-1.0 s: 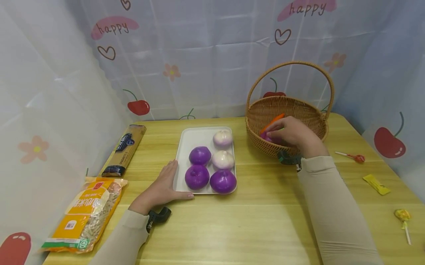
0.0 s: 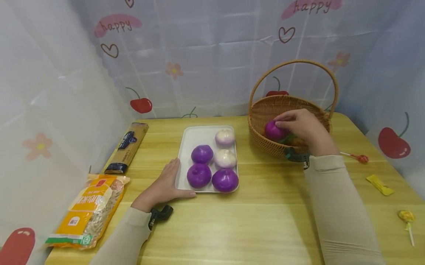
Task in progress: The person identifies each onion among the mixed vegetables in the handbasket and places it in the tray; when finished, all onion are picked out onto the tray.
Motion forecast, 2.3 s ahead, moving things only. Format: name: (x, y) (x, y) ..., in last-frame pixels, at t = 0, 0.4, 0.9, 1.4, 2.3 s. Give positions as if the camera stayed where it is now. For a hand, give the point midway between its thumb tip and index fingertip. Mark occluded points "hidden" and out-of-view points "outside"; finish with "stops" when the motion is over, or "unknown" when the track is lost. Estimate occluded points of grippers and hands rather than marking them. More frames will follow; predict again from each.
purple onion: (276, 130) (274, 124) (261, 116) (228, 118) (205, 129)
right hand: (277, 123) (275, 117) (263, 108) (228, 112) (204, 123)

